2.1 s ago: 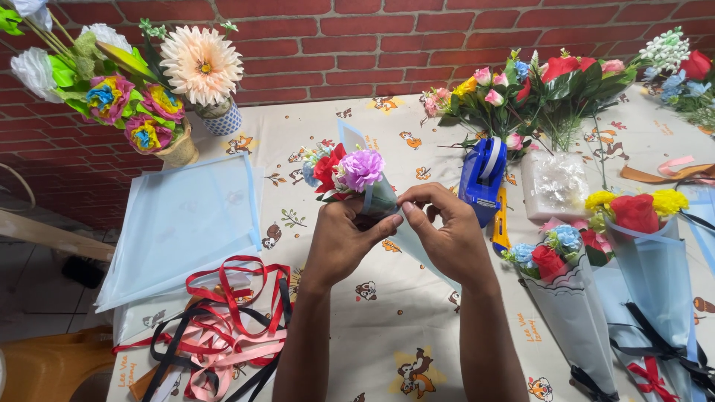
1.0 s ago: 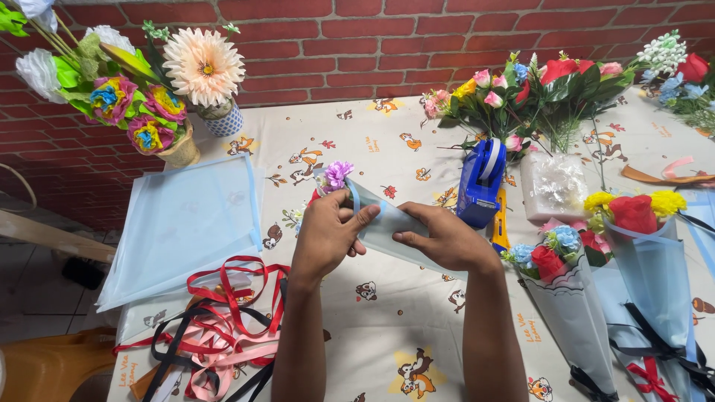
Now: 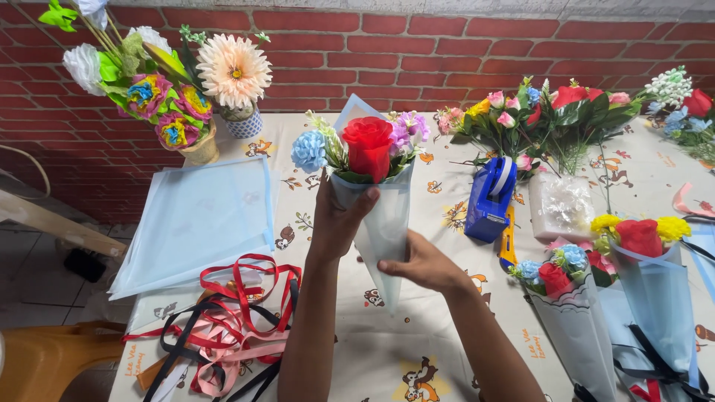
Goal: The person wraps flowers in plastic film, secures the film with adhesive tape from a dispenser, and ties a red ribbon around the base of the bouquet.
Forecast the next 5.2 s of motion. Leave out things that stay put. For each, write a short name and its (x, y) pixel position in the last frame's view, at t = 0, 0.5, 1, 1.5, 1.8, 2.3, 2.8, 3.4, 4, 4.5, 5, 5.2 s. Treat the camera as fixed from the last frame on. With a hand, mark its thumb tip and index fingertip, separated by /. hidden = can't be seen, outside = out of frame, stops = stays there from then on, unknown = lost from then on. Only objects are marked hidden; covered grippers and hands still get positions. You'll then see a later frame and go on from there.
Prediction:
flower bouquet in light blue film cone: (378, 195) (380, 203) (393, 199) (398, 194) (394, 196) (401, 192) (404, 192) (393, 190) stops
red satin ribbon: (250, 284) (250, 284) (250, 284) (250, 284) (250, 284) (250, 284) (250, 284) (250, 284) (250, 284) (268, 273) (269, 264) (268, 253)
left hand: (382, 194)/(358, 155) (365, 171)/(356, 151) (380, 159)/(379, 158) (390, 160)/(371, 155) (380, 156)/(344, 157) (359, 192)/(357, 189) (375, 202)/(371, 192) (369, 199)/(369, 195) (304, 244)/(287, 254) (260, 283)/(238, 292) (249, 275)/(238, 273) (252, 251)/(248, 253)
right hand: (375, 269)/(367, 239) (391, 294)/(377, 296) (394, 299)/(384, 299) (393, 292)/(389, 294) (395, 288)/(392, 297) (393, 282)/(394, 296) (396, 288)/(405, 288) (397, 286)/(405, 282) (398, 283)/(402, 290) (397, 282)/(403, 289) (400, 280)/(405, 287) (408, 276)/(410, 278)

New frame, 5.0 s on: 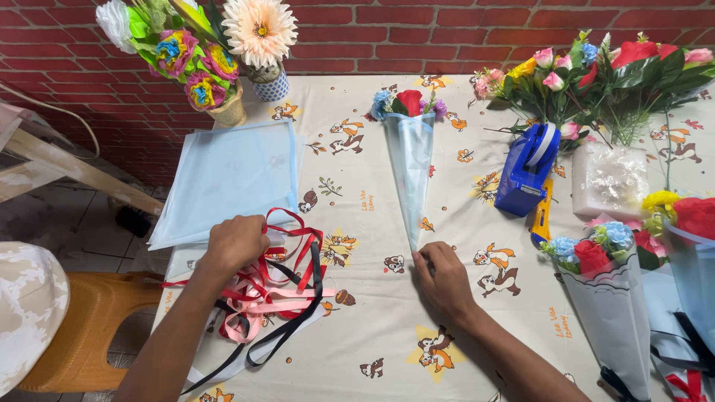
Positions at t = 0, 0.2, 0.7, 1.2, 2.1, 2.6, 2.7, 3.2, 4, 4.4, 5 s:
flower bouquet in light blue film cone: (410, 154) (410, 154) (410, 154) (410, 154) (410, 154) (410, 154) (410, 154) (410, 154) (417, 167) (413, 169) (412, 174)
red satin ribbon: (286, 229) (282, 217) (414, 180) (403, 193) (449, 181) (435, 224) (431, 226) (443, 220) (457, 272) (461, 272) (504, 233)
left hand: (266, 238)/(256, 235) (266, 213)/(262, 216) (420, 192)/(427, 198) (310, 118)/(329, 124) (285, 190)/(277, 201) (299, 193)/(298, 202) (321, 201)/(328, 204) (402, 215)/(401, 223) (430, 230)/(405, 200) (420, 222)/(380, 193) (433, 233)/(409, 215)
right hand: (415, 251)/(420, 259) (423, 248)/(426, 251) (390, 234)/(426, 173) (446, 215)/(436, 222) (622, 177)/(633, 180) (526, 224)/(525, 225) (502, 239)/(498, 213) (452, 213)/(449, 220) (478, 192)/(467, 183) (451, 199)/(444, 205) (413, 202)/(408, 204)

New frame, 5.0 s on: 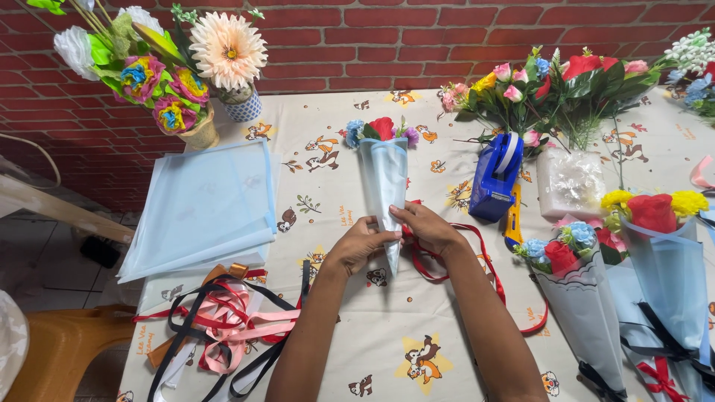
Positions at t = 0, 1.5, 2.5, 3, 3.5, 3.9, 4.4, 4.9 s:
red satin ribbon: (475, 232) (417, 231) (414, 228) (404, 223) (398, 222) (402, 221) (402, 227) (402, 226)
left hand: (409, 236)/(386, 221) (330, 193)/(325, 193) (272, 159)/(267, 161) (278, 161)/(271, 160) (251, 161)/(217, 156) (228, 170)/(198, 168) (267, 161)/(248, 157) (313, 165)/(312, 155)
right hand: (389, 208)/(384, 211) (424, 241)/(422, 229) (458, 229)/(463, 212) (449, 211)/(444, 179) (462, 208)/(456, 181) (485, 204)/(485, 176) (463, 205)/(463, 184) (451, 216)/(454, 192)

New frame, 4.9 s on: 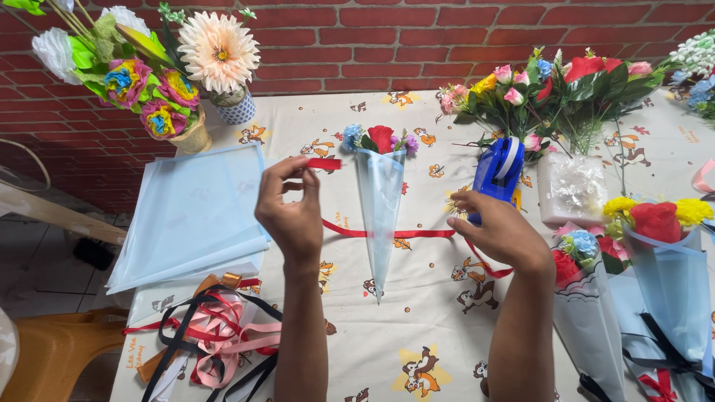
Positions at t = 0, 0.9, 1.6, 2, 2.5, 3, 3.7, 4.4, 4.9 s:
red satin ribbon: (400, 234) (408, 235) (412, 234) (411, 234) (411, 231) (413, 225) (397, 197) (398, 195) (389, 200)
left hand: (306, 169)/(305, 160) (372, 197)/(365, 197) (384, 218)/(367, 220) (383, 217)/(368, 218) (385, 213)/(365, 207) (394, 201)/(377, 199) (394, 199)/(377, 196) (385, 193)/(375, 209) (324, 193)/(330, 190)
right hand: (450, 222)/(454, 196) (463, 191)/(462, 189) (483, 207)/(479, 205) (518, 186)/(515, 180) (509, 192)/(506, 185) (432, 202)/(431, 196) (390, 212)/(385, 208) (399, 219)/(393, 211) (399, 227)/(413, 203)

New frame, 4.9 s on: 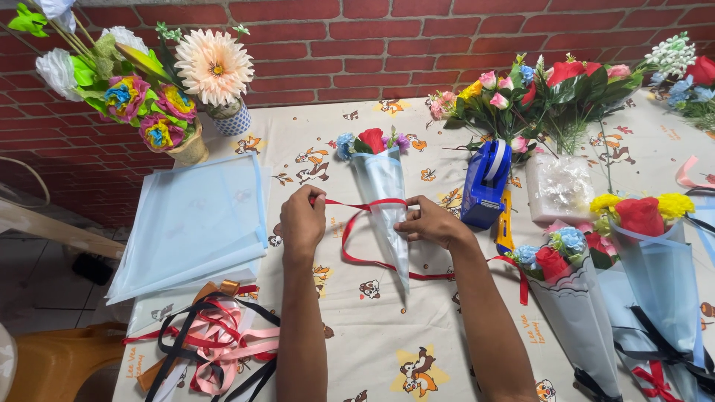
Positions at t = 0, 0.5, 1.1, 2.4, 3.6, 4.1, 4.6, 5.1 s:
red satin ribbon: (382, 203) (385, 223) (383, 224) (389, 236) (386, 232) stops
left hand: (319, 198)/(324, 195) (274, 175)/(277, 167) (292, 190)/(290, 176) (268, 193)/(265, 178) (242, 194)/(240, 182) (304, 198)/(304, 184) (331, 202)/(334, 184) (365, 199)/(369, 188)
right hand: (393, 229)/(406, 207) (395, 229)/(407, 205) (393, 218)/(399, 212) (423, 217)/(427, 216) (436, 208)/(420, 190) (394, 219)/(393, 202) (402, 192)/(404, 190) (409, 190)/(407, 195)

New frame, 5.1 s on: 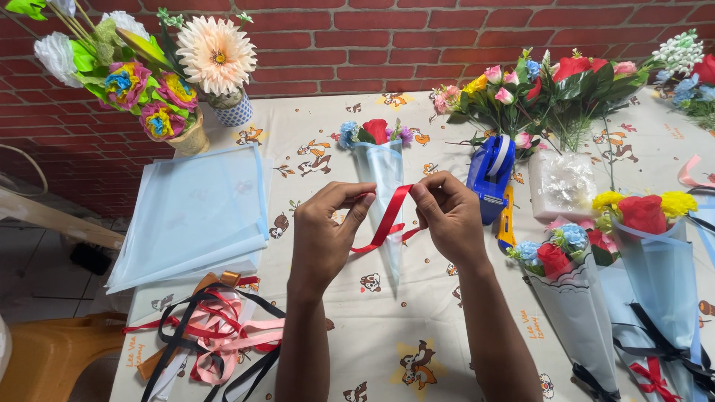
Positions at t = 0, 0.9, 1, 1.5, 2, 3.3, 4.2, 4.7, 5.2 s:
left hand: (372, 196)/(376, 184) (371, 185)/(373, 176) (370, 184)/(369, 172) (347, 184)/(332, 160) (334, 184)/(331, 174) (328, 164)/(328, 160) (317, 129)/(323, 125) (278, 133)/(282, 128) (336, 127)/(344, 124)
right hand: (415, 186)/(413, 192) (392, 214)/(390, 214) (389, 217)/(386, 216) (399, 240)/(395, 234) (405, 227)/(401, 223) (404, 230)/(403, 225) (400, 205)/(397, 206) (438, 170)/(437, 165) (418, 252)/(411, 248)

